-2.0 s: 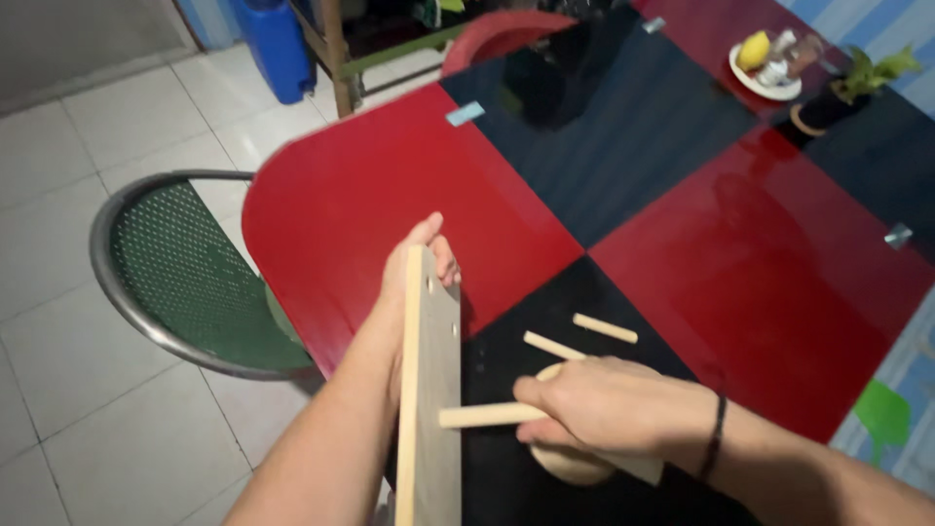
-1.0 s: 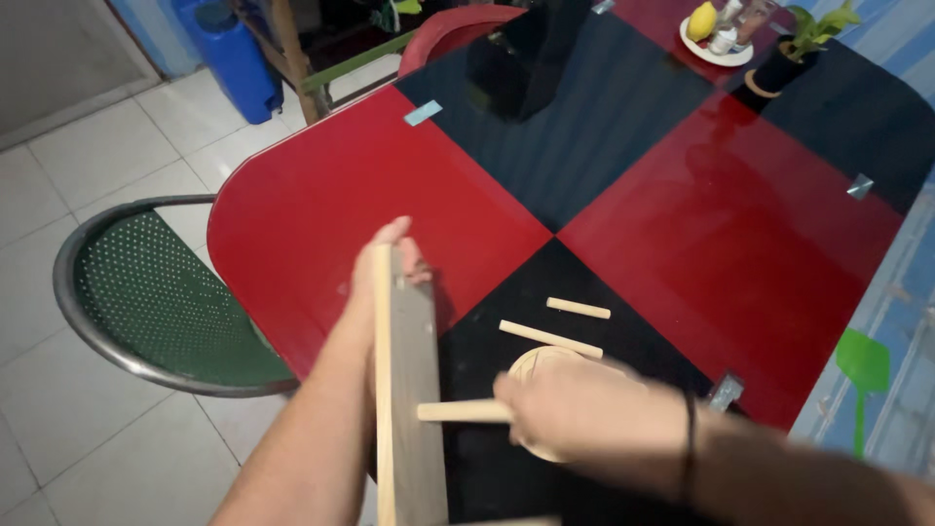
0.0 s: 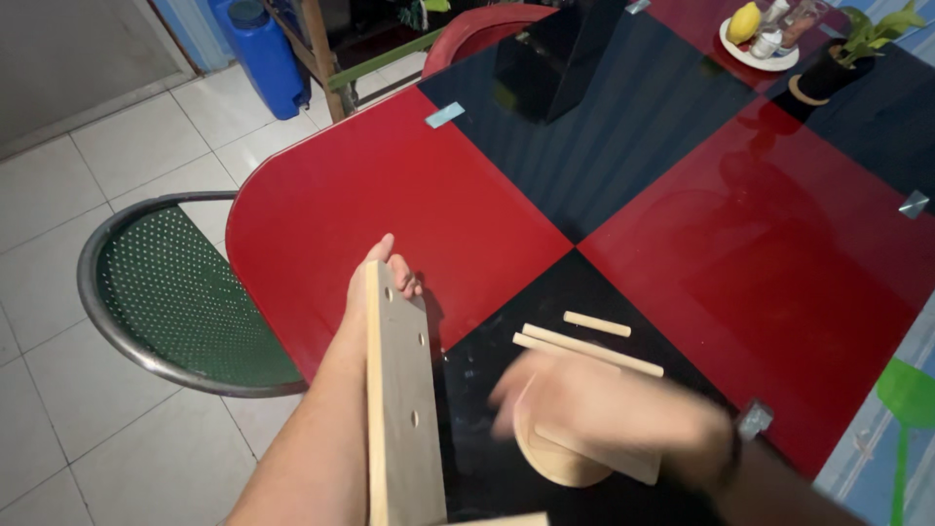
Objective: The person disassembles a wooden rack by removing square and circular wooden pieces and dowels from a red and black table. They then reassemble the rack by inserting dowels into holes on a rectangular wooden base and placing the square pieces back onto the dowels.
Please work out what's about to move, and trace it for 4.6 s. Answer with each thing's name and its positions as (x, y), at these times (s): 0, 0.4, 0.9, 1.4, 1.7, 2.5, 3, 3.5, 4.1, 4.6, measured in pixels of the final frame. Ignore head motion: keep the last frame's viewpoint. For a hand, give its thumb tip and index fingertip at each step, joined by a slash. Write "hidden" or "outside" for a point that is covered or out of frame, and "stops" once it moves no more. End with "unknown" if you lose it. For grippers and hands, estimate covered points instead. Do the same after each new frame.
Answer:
rectangular wooden base with holes: (405, 412) (423, 424) (410, 417) (407, 412) (413, 414) (451, 312) (525, 226) (485, 240) (493, 230) (493, 234)
medium wooden dowel: (500, 522) outside outside hidden hidden (508, 403) (587, 228) (586, 197) (577, 185) (576, 187)
shortest wooden dowel: hidden hidden hidden hidden hidden (493, 435) (502, 313) (528, 232) stops
left hand: (386, 238)/(390, 283) (404, 247)/(405, 293) (395, 249)/(397, 292) (393, 245)/(395, 289) (405, 247)/(404, 290) (422, 228)/(434, 244) (558, 230)/(560, 160) (566, 178)/(590, 128) (582, 138)/(577, 137) (590, 147)/(586, 137)
right hand: (541, 398)/(533, 397) outside outside outside outside (497, 419)/(510, 403) (553, 219)/(559, 252) (567, 200)/(565, 237) (561, 199)/(569, 228) (565, 196)/(571, 233)

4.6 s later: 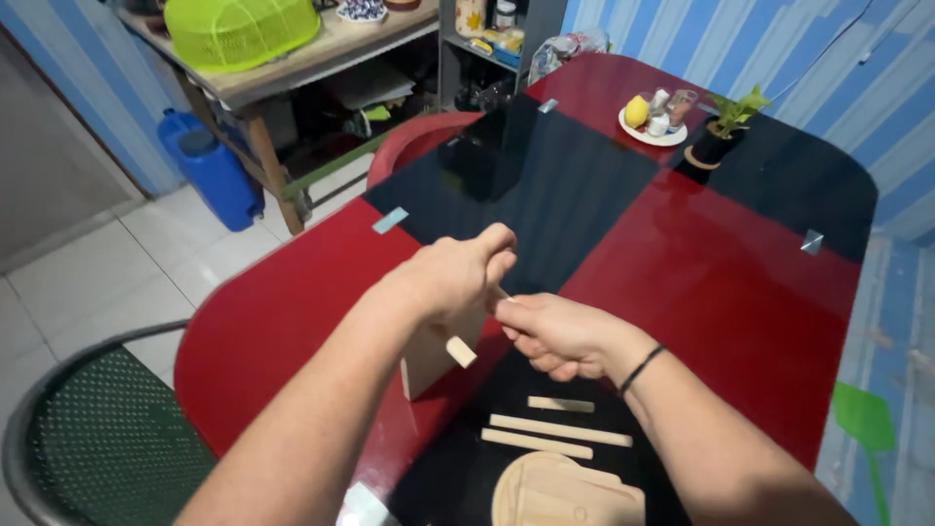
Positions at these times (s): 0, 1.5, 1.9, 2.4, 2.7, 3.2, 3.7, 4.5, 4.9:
medium wooden dowel: (504, 297) (506, 293) (507, 293) (520, 317) (529, 331) (542, 355) (529, 346) (511, 300) (503, 279)
left hand: (513, 255)/(510, 243) (508, 248)/(507, 244) (517, 251)/(514, 246) (515, 253)/(513, 243) (516, 253)/(513, 246) (529, 267)/(523, 267) (520, 261)/(519, 262) (518, 253)/(517, 250) (510, 242)/(508, 238)
right hand: (502, 295)/(513, 329) (499, 294)/(517, 306) (503, 319)/(513, 332) (497, 311)/(515, 297) (508, 302)/(498, 310) (502, 319)/(515, 328) (509, 280)/(496, 314) (493, 334)/(514, 296) (492, 292)/(502, 306)

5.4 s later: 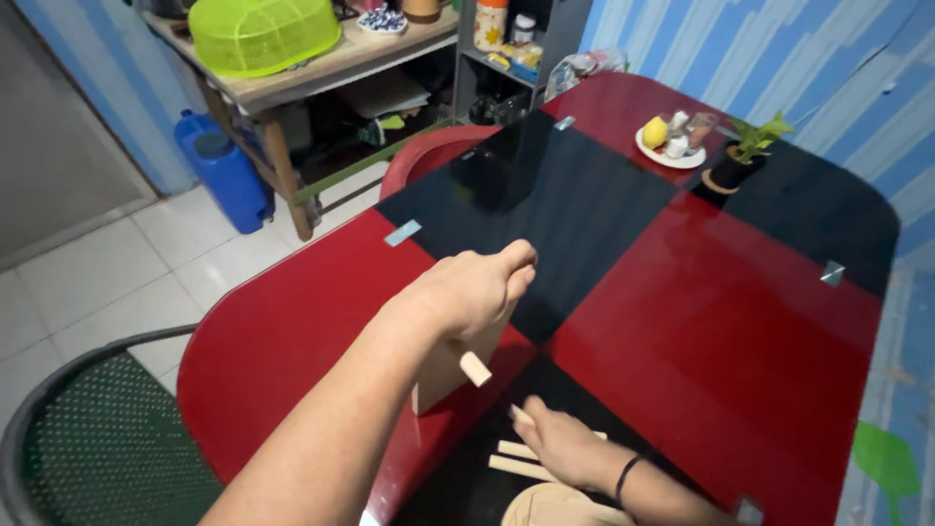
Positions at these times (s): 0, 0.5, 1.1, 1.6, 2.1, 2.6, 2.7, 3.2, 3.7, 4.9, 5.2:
rectangular wooden base with holes: (453, 358) (454, 363) (435, 380) (437, 382) (436, 380) (435, 380) (434, 383) (459, 355) (458, 305) (554, 370) (552, 372)
medium wooden dowel: (526, 419) (558, 443) stops
shortest wooden dowel: (473, 368) (473, 368) (469, 357) (469, 354) (467, 353) (465, 352) (467, 351) (535, 398) hidden (563, 415) (563, 415)
left hand: (530, 271)/(528, 262) (535, 274)/(532, 266) (541, 274)/(539, 265) (536, 270)/(534, 263) (533, 269)/(532, 264) (533, 270)/(530, 264) (532, 273)/(530, 266) (523, 295)/(527, 264) (440, 231)/(427, 219) (494, 332)/(466, 324) (492, 344)/(463, 321)
right hand: (511, 425)/(524, 421) (522, 345)/(518, 369) (462, 360)/(480, 369) (458, 354)/(467, 373) (467, 355)/(479, 368) (456, 354)/(460, 371) (443, 355)/(452, 385) (524, 404)/(543, 397) (542, 458)/(546, 439) (632, 416)/(646, 419) (627, 420)/(644, 421)

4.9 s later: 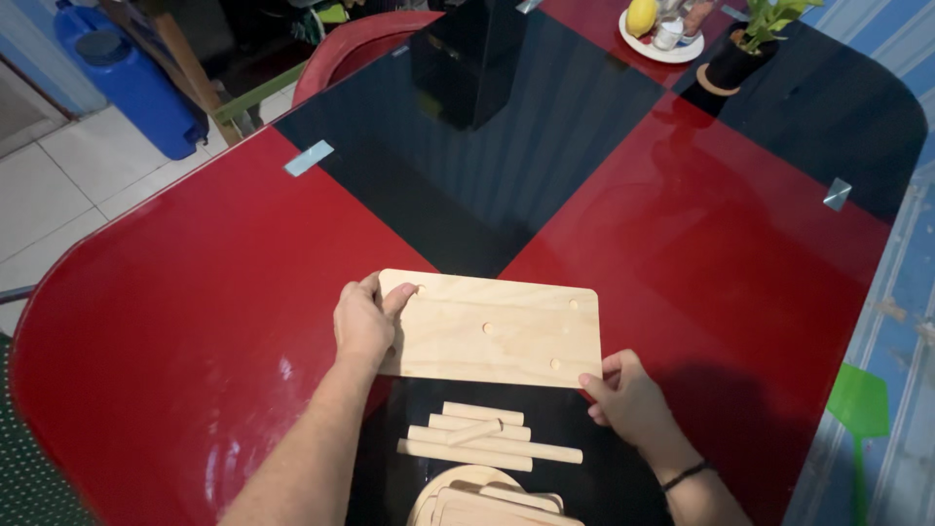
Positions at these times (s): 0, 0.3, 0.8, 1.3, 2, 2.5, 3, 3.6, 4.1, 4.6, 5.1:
longest wooden dowel: (495, 444) (495, 444) (497, 444) (512, 442) (511, 291) (504, 294) (490, 306) stops
left hand: (412, 286)/(381, 276) (414, 299)/(378, 272) (426, 398)/(420, 361) (454, 463)/(461, 422) (491, 327)/(492, 316) (497, 332)/(493, 318) (504, 329)/(496, 323) (498, 328)/(499, 329) (499, 329)/(501, 330) (498, 325)/(494, 321) (492, 330)/(487, 325)
right hand: (583, 375)/(599, 376) (576, 382)/(597, 380) (559, 469)/(562, 434) (570, 444)/(570, 430) (519, 275)/(521, 254) (516, 275)/(512, 261) (440, 243)/(459, 261) (446, 267)/(443, 266) (464, 253)/(472, 274) (470, 262)/(459, 280) (502, 239)/(492, 289)

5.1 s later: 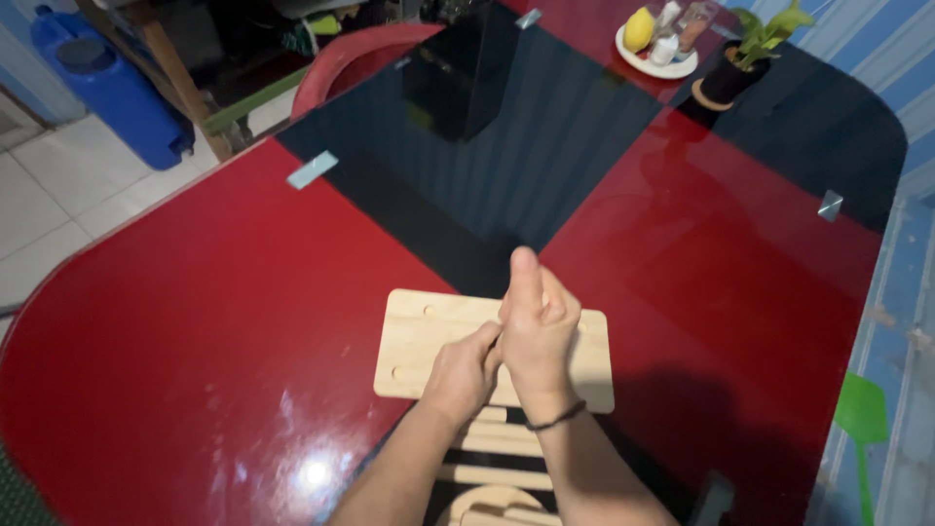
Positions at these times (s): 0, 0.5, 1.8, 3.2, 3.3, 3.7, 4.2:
long wooden dowel: (494, 476) (494, 476) (606, 362) (616, 310) stops
medium wooden dowel: (497, 444) (497, 444) (497, 444) (497, 444) (497, 444) (497, 444) (514, 465)
left hand: (508, 351)/(503, 345) (445, 378)/(447, 351) (549, 404)/(561, 381) (580, 361)/(581, 330) (580, 363)/(581, 331) (568, 400)/(576, 385) (473, 466)/(475, 448)
right hand: (526, 262)/(515, 312) (520, 488)/(520, 484) (590, 359)/(586, 351) (594, 270)/(603, 316) (596, 269)/(604, 315) (597, 282)/(601, 313) (542, 480)/(547, 452)

